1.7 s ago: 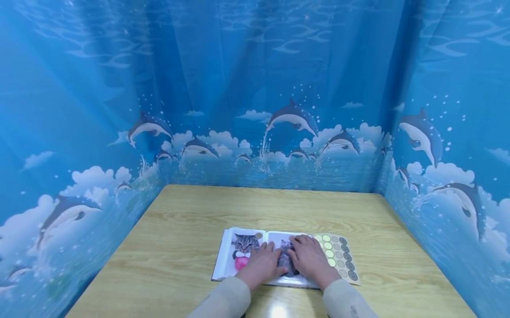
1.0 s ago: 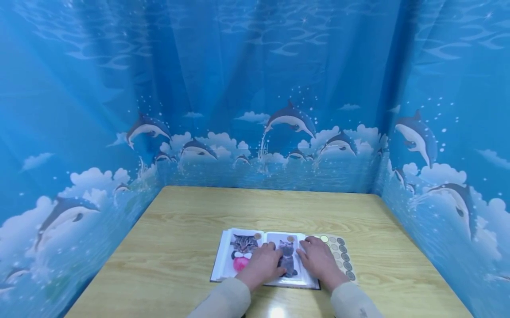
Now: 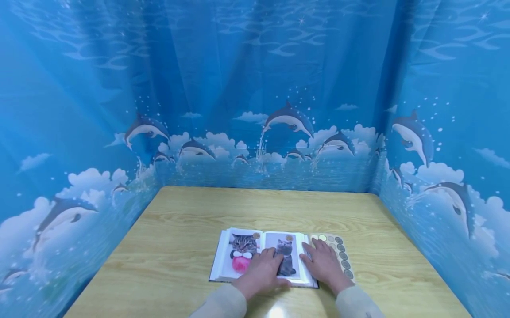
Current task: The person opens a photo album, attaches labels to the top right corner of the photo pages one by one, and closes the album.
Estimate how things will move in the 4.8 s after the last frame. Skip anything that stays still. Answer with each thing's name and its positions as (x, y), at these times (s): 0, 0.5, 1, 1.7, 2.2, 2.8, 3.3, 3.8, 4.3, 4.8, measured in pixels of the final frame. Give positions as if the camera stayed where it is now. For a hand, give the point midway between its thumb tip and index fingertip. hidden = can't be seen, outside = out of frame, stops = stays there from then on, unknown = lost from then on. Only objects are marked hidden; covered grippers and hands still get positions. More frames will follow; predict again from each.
left hand: (287, 272) (286, 269) (286, 271) (282, 264) (266, 255) (244, 248) (230, 250) (224, 259) (222, 263) (233, 255)

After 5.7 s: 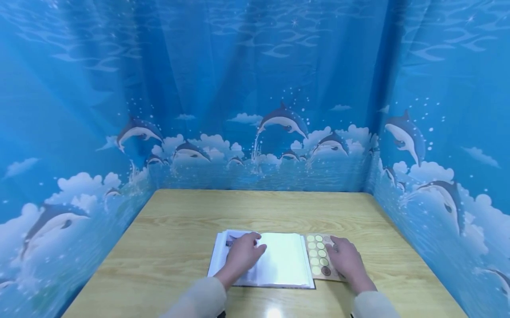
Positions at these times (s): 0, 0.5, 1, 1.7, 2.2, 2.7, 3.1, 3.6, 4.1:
sheet of round stickers: (325, 256) (325, 256) (325, 256) (325, 256) (328, 256) (328, 252) (328, 248) (322, 240) (320, 238)
round brown sticker: (326, 271) (326, 271) (326, 271) (326, 271) (326, 271) (328, 268) (328, 263) (320, 258) (318, 257)
left hand: (263, 243) (283, 244) (303, 251) (309, 255) (310, 259) (317, 255) (322, 249) (315, 242) (310, 241)
right hand: (329, 242) (345, 249) (345, 253) (344, 256) (343, 258) (340, 255) (337, 251) (330, 242) (330, 240)

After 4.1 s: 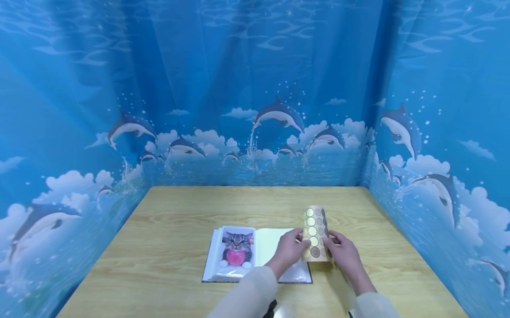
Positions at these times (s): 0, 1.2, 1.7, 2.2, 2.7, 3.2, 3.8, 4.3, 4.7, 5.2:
sheet of round stickers: (316, 234) (314, 231) (315, 231) (303, 227) (299, 224) (296, 224) stops
round brown sticker: (315, 252) (316, 249) (319, 249) (313, 241) stops
left hand: (307, 236) (309, 244) (311, 245) (305, 238) stops
right hand: (326, 235) (331, 229) (333, 229) (323, 235) (310, 239) stops

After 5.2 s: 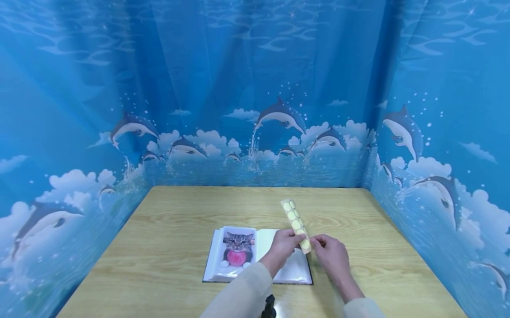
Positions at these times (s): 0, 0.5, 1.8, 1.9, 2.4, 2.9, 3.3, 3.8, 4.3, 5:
sheet of round stickers: (296, 224) (301, 226) (324, 256) stops
round brown sticker: (311, 240) (315, 238) (319, 238) (317, 238) (307, 238) (296, 237) (287, 238) (279, 238) (269, 233) (256, 228)
left hand: (305, 237) (303, 236) (307, 249) (304, 247) (285, 243) (265, 242) (246, 248) (239, 252) (236, 258) (236, 260)
right hand: (311, 241) (315, 240) (323, 238) (321, 238) (310, 237) (298, 237) (289, 238) (281, 237) (270, 233) (257, 228)

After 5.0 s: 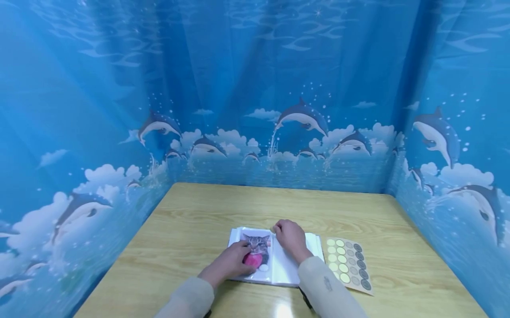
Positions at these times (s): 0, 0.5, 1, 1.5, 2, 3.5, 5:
right hand: (274, 229) (271, 229) (265, 234) (266, 239) (263, 241) (261, 243) unknown

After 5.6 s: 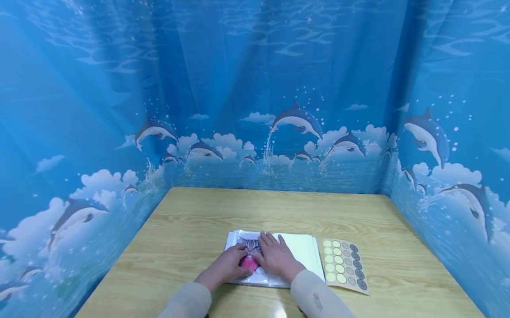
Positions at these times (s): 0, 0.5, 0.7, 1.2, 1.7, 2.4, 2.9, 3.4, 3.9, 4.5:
left hand: (250, 263) (249, 263) (249, 263) (250, 263) (249, 262) (243, 254) (233, 252) (233, 254) (231, 254) (230, 260)
right hand: (255, 246) (256, 247) (258, 247) (265, 246) (281, 243) (304, 246) (316, 252) (312, 255) stops

